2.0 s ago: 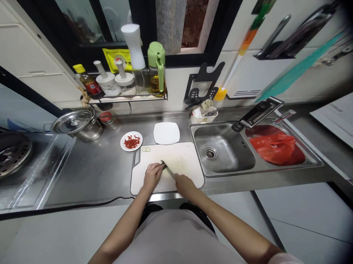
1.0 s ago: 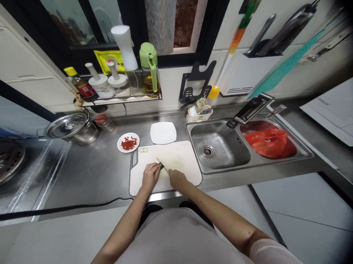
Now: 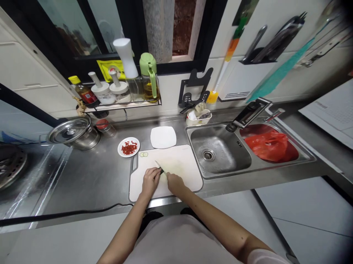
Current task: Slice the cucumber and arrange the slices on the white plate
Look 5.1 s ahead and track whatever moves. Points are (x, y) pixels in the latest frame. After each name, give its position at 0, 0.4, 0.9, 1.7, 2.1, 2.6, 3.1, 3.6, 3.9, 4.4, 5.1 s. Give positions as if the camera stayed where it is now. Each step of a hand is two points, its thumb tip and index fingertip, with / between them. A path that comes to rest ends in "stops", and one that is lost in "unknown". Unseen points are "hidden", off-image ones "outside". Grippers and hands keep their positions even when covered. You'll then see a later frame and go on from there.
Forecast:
kitchen knife with black handle: (166, 173) (163, 170) (166, 173) (162, 169) (161, 167) (165, 173) (169, 171) (174, 171) (175, 169) (178, 169) (180, 166)
thin cucumber slice: hidden hidden hidden hidden hidden hidden hidden (161, 165) (160, 167) (155, 162) (147, 154)
left hand: (159, 173)/(162, 170) (159, 173)/(162, 170) (159, 173)/(162, 170) (159, 173)/(162, 170) (159, 173)/(162, 170) (159, 172)/(162, 170) (159, 172)/(161, 169) (144, 166)/(146, 166) (156, 166)/(155, 163) (153, 162)/(154, 161) (145, 155)/(144, 152)
right hand: (171, 180)/(168, 178) (169, 176)/(165, 174) (172, 181)/(169, 179) (167, 175)/(164, 173) (165, 173)/(162, 171) (170, 178)/(168, 176) (175, 176)/(172, 174) (177, 172)/(172, 167) (177, 170)/(170, 165) (182, 170)/(174, 165) (182, 167)/(177, 162)

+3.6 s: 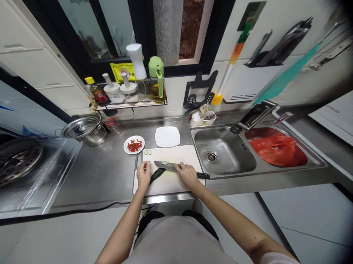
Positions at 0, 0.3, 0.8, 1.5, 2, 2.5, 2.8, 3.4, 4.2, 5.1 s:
kitchen knife with black handle: (178, 169) (178, 167) (181, 168) (183, 164) (183, 164) (182, 162) (184, 156) (174, 166) (169, 169) (171, 172)
thin cucumber slice: (165, 163) (164, 164) (159, 159) (152, 152) stops
left hand: (148, 163)/(150, 162) (160, 163)/(159, 161) (157, 159)/(158, 159) (150, 153)/(149, 150) (150, 152)/(150, 151) (145, 151)/(145, 148) (147, 157)/(148, 155) (161, 170)/(163, 166) (162, 170)/(164, 167) (163, 170)/(166, 168)
right hand: (180, 170)/(175, 165) (180, 168)/(174, 163) (185, 168)/(178, 164) (185, 166)/(181, 161) (186, 165)/(180, 160) (185, 164)/(182, 159) (183, 158)/(182, 162) (176, 169)/(176, 171) (172, 173)/(172, 173) (176, 178)/(174, 177)

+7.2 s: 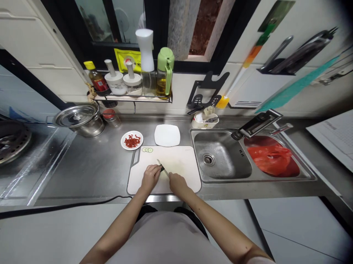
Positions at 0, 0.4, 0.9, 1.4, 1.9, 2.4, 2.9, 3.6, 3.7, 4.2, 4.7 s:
kitchen knife with black handle: (168, 174) (166, 171) (165, 172) (163, 169) (165, 171) (168, 175) (164, 168) (166, 167) (167, 168) (174, 169) (174, 171)
left hand: (160, 169)/(163, 167) (160, 170)/(163, 167) (160, 169)/(163, 167) (160, 170)/(163, 167) (160, 170)/(162, 167) (159, 169)/(162, 167) (159, 170)/(162, 167) (159, 169)/(161, 167) (159, 169)/(160, 168) (148, 166)/(150, 163) (161, 166)/(160, 164)
right hand: (174, 180)/(170, 178) (172, 178)/(168, 176) (171, 178)/(168, 177) (169, 175)/(165, 173) (171, 178)/(167, 177) (173, 182)/(171, 181) (169, 175)/(166, 173) (171, 171)/(168, 169) (172, 171)/(170, 170) (177, 172)/(172, 166) (177, 172)/(171, 166)

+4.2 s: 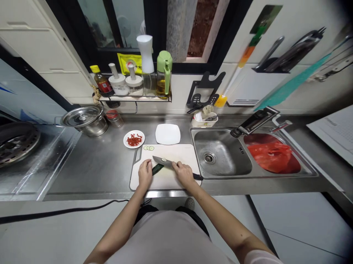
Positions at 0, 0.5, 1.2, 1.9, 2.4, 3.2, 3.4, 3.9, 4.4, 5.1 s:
kitchen knife with black handle: (174, 166) (175, 167) (179, 166) (181, 165) (180, 164) (171, 160) (170, 163) (167, 165) stops
thin cucumber slice: (164, 159) (163, 163) (153, 151) (154, 147) stops
left hand: (150, 162)/(151, 160) (162, 162)/(161, 160) (154, 151)/(154, 149) (154, 148)/(153, 144) (153, 147)/(152, 148) (157, 164)/(159, 162) (160, 166)/(161, 163) stops
right hand: (177, 168)/(173, 162) (178, 168)/(171, 163) (184, 168)/(177, 162) (182, 167)/(178, 162) (181, 165)/(178, 161) (174, 164)/(174, 166) (172, 166)/(172, 167) (170, 168)/(170, 168) (170, 168)/(169, 169) (171, 171)/(170, 171)

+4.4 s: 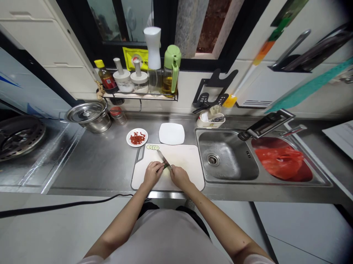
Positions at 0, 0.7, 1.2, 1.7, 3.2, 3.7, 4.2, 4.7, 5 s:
kitchen knife with black handle: (169, 166) (170, 168) (175, 175) (173, 173) (167, 166) (166, 166) (166, 165) (165, 164) (168, 168)
right hand: (173, 170)/(172, 170) (174, 173)/(172, 172) (180, 180)/(177, 180) (178, 178)/(176, 178) (173, 171)/(169, 171) (172, 170)/(168, 169) (170, 169)/(167, 168) (170, 169)/(167, 167) (174, 174)/(171, 172)

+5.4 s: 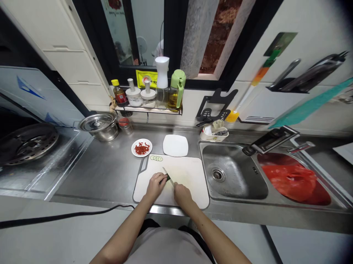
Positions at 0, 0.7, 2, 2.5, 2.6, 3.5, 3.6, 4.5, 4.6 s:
kitchen knife with black handle: (173, 183) (167, 175) (172, 182) (177, 183) (179, 182) (184, 182) (184, 182) (186, 186) (188, 186)
thin cucumber slice: hidden hidden hidden hidden hidden (175, 177) (174, 177) (167, 171) (163, 166)
left hand: (166, 178)/(168, 177) (165, 179)/(168, 177) (166, 179)/(168, 178) (165, 179)/(168, 177) (165, 179)/(167, 176) (172, 176)/(173, 170) (175, 178)/(175, 173) (167, 170)/(166, 170) (163, 165)/(162, 165)
right hand: (179, 189)/(175, 189) (173, 181)/(169, 180) (178, 189)/(174, 187) (182, 188)/(180, 187) (183, 187)/(181, 186) (185, 183)/(178, 176) (184, 183)/(178, 176) (189, 187)/(182, 180) (191, 187)/(184, 181)

